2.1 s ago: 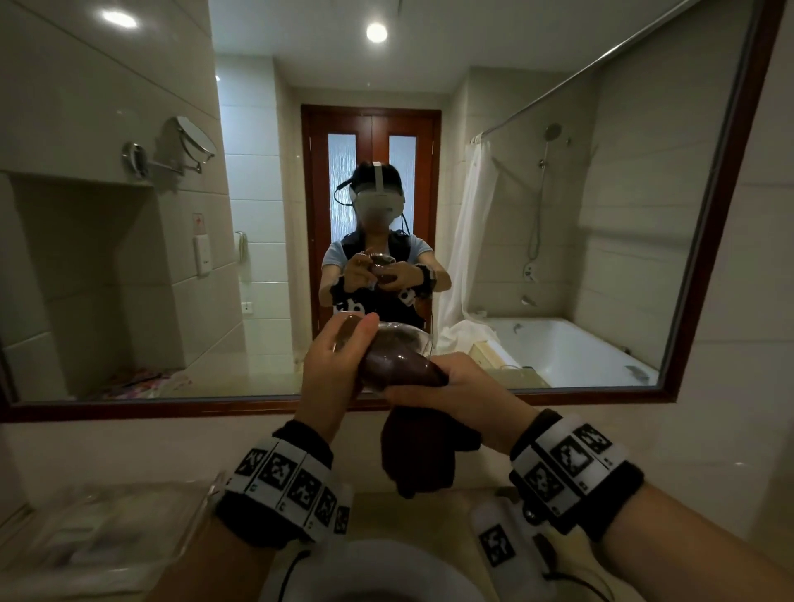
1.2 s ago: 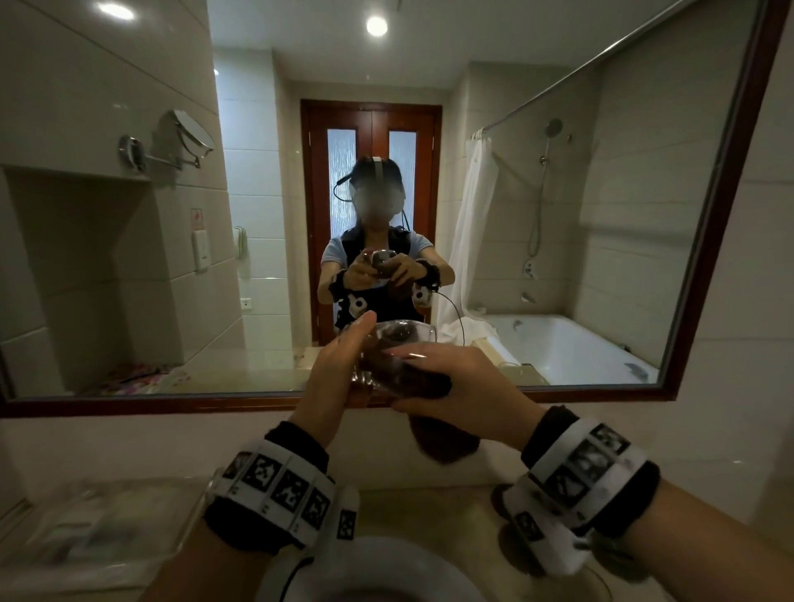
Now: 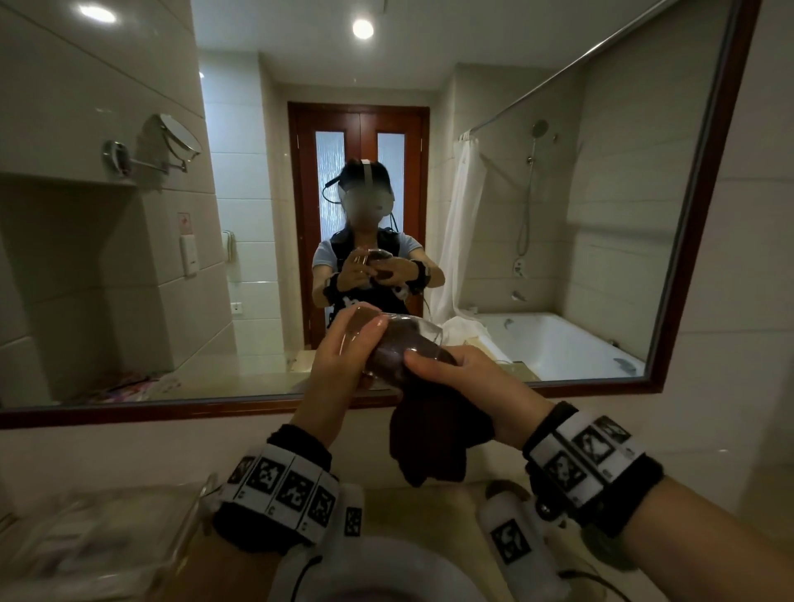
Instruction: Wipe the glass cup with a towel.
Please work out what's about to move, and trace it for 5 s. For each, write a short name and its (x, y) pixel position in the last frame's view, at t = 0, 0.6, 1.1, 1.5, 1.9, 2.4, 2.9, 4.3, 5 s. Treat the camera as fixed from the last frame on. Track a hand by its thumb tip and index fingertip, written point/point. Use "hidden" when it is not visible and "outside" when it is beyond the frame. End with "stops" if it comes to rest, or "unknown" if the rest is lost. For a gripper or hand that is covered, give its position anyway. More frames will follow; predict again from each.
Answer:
dark brown towel: (431, 413) (435, 422) (428, 435) (454, 365) (433, 397) (416, 379) (438, 387) (410, 340) (423, 352)
clear glass cup: (397, 348) (395, 359) (388, 356) (379, 382) (389, 398) (394, 398) (401, 379) (397, 364) (392, 367)
left hand: (386, 321)/(385, 304) (385, 328)/(384, 309) (389, 330)/(412, 333) (379, 349)/(386, 343) (388, 349)/(411, 354) (384, 351)/(413, 359) (383, 338)/(422, 352) (374, 310)/(418, 322) (364, 324)/(411, 325)
right hand: (400, 369)/(400, 375) (405, 378)/(401, 387) (391, 411)/(385, 392) (425, 362)/(420, 314) (401, 404)/(398, 322) (420, 385)/(402, 338) (416, 374)/(418, 328) (409, 345)/(399, 298) (402, 359)/(400, 299)

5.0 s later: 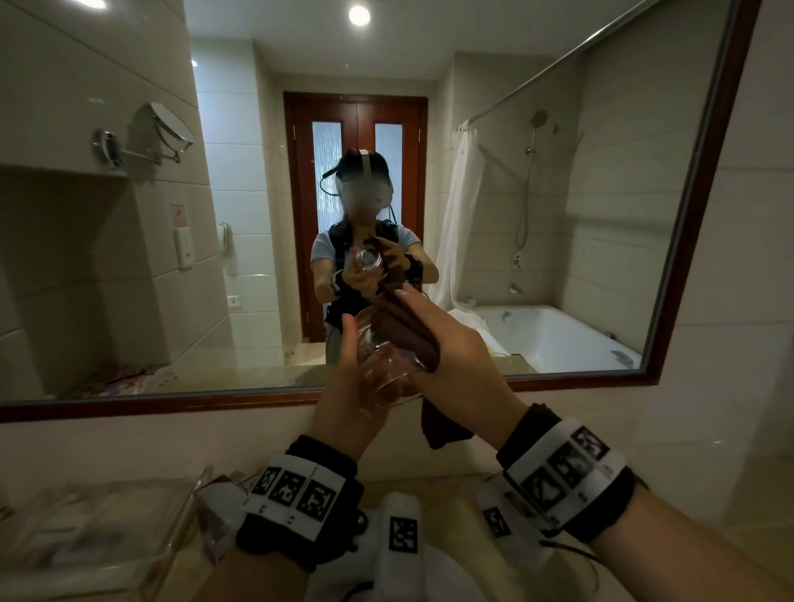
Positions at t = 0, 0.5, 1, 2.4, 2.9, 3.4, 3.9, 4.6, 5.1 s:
dark brown towel: (416, 345) (428, 355) (438, 368) (500, 383) (462, 410) (466, 435) (456, 391) (489, 401) (508, 443)
clear glass cup: (385, 360) (385, 355) (394, 354) (379, 358) (411, 385) (432, 354) (419, 354) (457, 364) (455, 395)
left hand: (356, 317)/(404, 317) (362, 311)/(405, 312) (387, 317)/(417, 321) (394, 336)/(395, 329) (445, 392)/(435, 355) (444, 324)/(428, 287) (450, 372)/(417, 328) (488, 393)/(437, 340) (477, 432)/(441, 385)
right hand: (394, 352)/(392, 291) (394, 350)/(400, 283) (395, 369)/(403, 300) (469, 336)/(468, 336) (418, 332)/(400, 327) (451, 369)/(428, 388) (476, 320)/(434, 329) (489, 337)/(459, 357) (482, 382)/(473, 409)

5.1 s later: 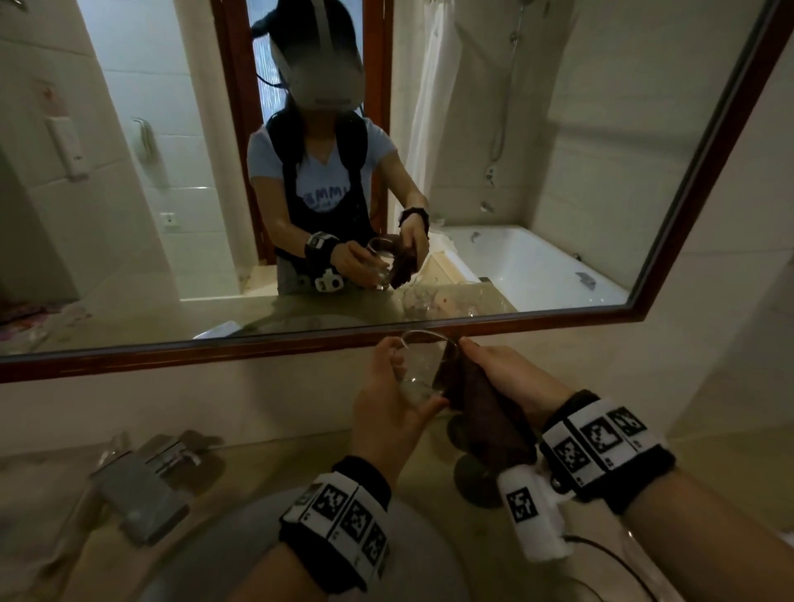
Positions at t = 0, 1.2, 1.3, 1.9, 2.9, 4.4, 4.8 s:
dark brown towel: (486, 410) (482, 426) (485, 424) (574, 435) (561, 419) (468, 519) (437, 481)
clear glass cup: (424, 367) (410, 446) stops
clear glass cup: hidden hidden hidden (533, 536) (459, 422) (377, 369) (376, 375)
left hand: (450, 399)/(405, 340) (419, 471)/(392, 413) (421, 473)/(391, 404) (527, 555)/(528, 491) (480, 455)/(451, 393) (391, 423)/(373, 313) (390, 425)/(376, 314)
right hand: (458, 336)/(444, 366) (471, 378)/(471, 379) (474, 374)/(474, 376) (561, 377)/(557, 386) (528, 360)/(528, 351) (391, 390)/(355, 411) (354, 443)/(342, 414)

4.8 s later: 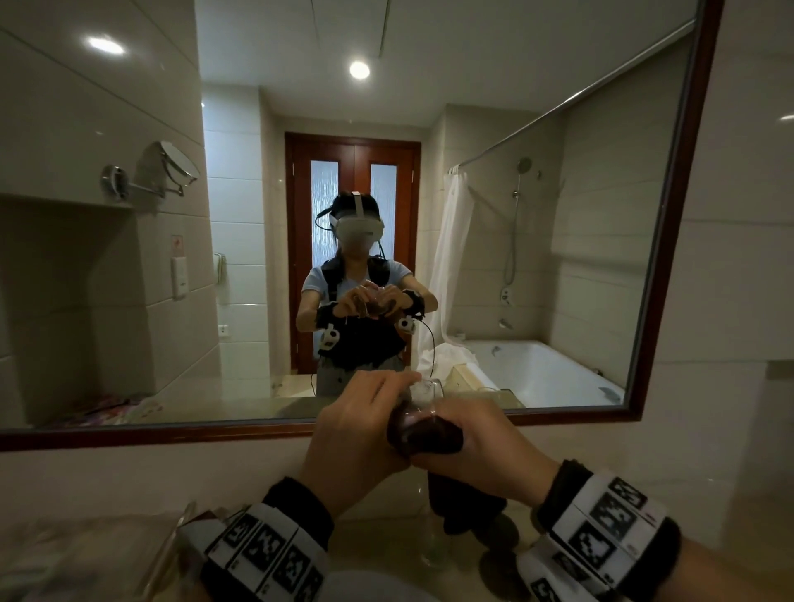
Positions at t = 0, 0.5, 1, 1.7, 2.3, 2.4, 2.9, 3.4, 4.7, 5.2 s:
dark brown towel: (452, 472) (390, 364) (421, 393) (413, 416) (413, 427) (422, 438) (412, 443) (404, 412) (408, 422) (420, 420)
clear glass cup: (416, 416) (383, 359) (388, 360) (377, 377) (376, 391) (383, 389) (384, 411) (376, 389) (375, 359) (388, 364)
left hand: (423, 453)/(417, 376) (363, 315)/(379, 330) (368, 319)/(394, 342) (361, 326)/(376, 340) (365, 339)/(386, 361) (364, 346)/(378, 355) (369, 359)/(379, 384) (360, 341)/(391, 380) (382, 346)/(407, 350) (387, 345)/(413, 355)
right hand: (405, 447)/(398, 430) (402, 395)/(372, 360) (392, 397)/(375, 362) (382, 411)/(363, 381) (386, 424)/(359, 397) (394, 429)/(367, 391) (399, 441)/(364, 421) (399, 423)/(364, 398) (381, 410)/(364, 374) (391, 409)/(377, 369)

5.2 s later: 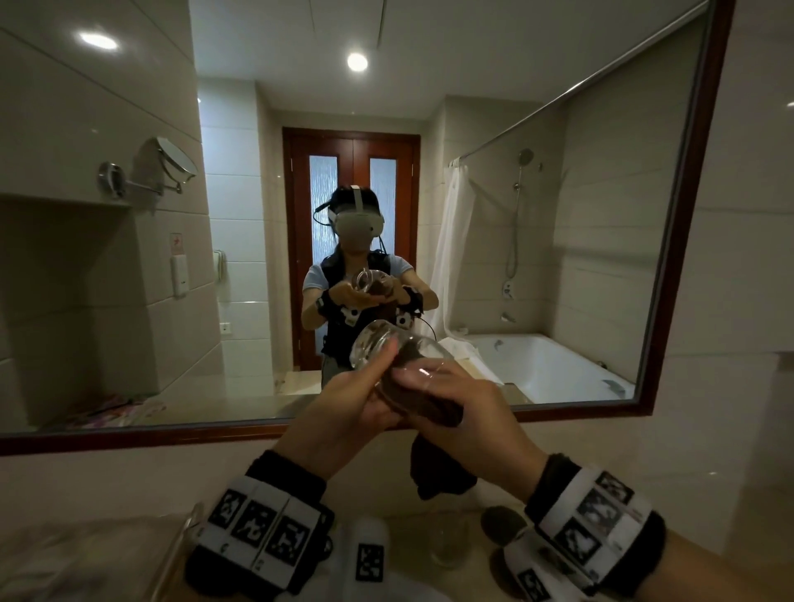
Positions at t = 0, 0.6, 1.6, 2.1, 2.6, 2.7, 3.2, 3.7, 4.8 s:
dark brown towel: (434, 422) (473, 390) (430, 414) (447, 406) (431, 396) (436, 402) (423, 395) (405, 390) (435, 400)
clear glass cup: (399, 364) (361, 399) (397, 412) (402, 376) (386, 378) (386, 369) (388, 381) (388, 405) (393, 383)
left hand: (398, 345)/(424, 354) (385, 394)/(377, 364) (398, 368)/(419, 387) (373, 347)/(407, 357) (361, 331)/(397, 330) (352, 325)/(397, 328) (383, 343)/(405, 347) (388, 357)/(412, 370) (378, 345)/(405, 351)
right hand: (404, 411)/(388, 370) (465, 378)/(449, 329) (409, 408)/(396, 352) (421, 393)/(424, 325) (395, 388)/(393, 320) (401, 382)/(411, 314) (395, 398)/(387, 329) (397, 406)/(378, 343) (409, 388)/(401, 333)

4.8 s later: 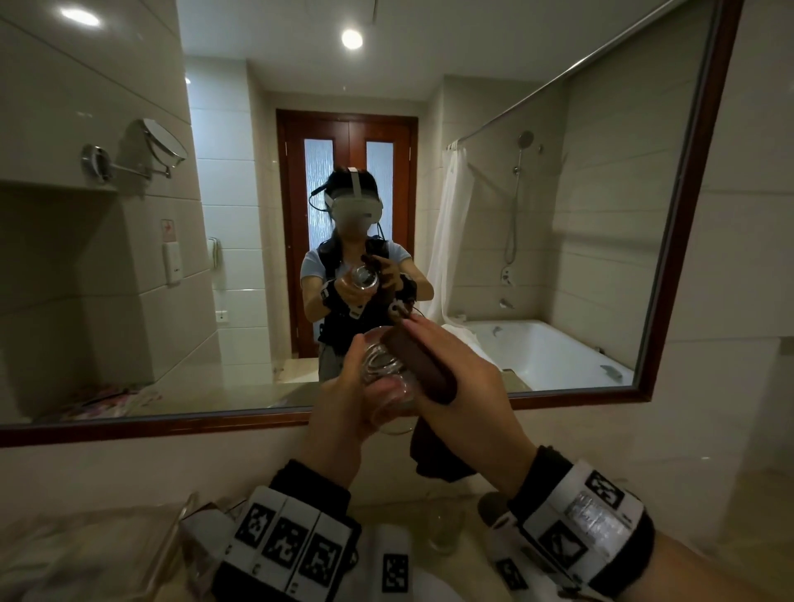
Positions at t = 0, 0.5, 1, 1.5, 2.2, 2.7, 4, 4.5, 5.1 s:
dark brown towel: (431, 391) (428, 413) (449, 410) (444, 391) (559, 449) (683, 496) (698, 600) outside outside
clear glass cup: (387, 372) (373, 380) (390, 349) (389, 345) (536, 372) (562, 477) (586, 589) stops
left hand: (372, 333)/(400, 340) (348, 344)/(387, 341) (353, 315)/(390, 322) (420, 333)/(413, 335) (571, 412)/(502, 335) (589, 511)/(539, 452) outside/(580, 561) outside outside
right hand: (403, 378)/(395, 321) (391, 391)/(390, 335) (423, 379)/(418, 363) (434, 330)/(417, 314) (526, 359)/(493, 386) (651, 442)/(635, 468) (638, 533)/(643, 558) (644, 541)/(653, 567) (671, 577)/(679, 591)

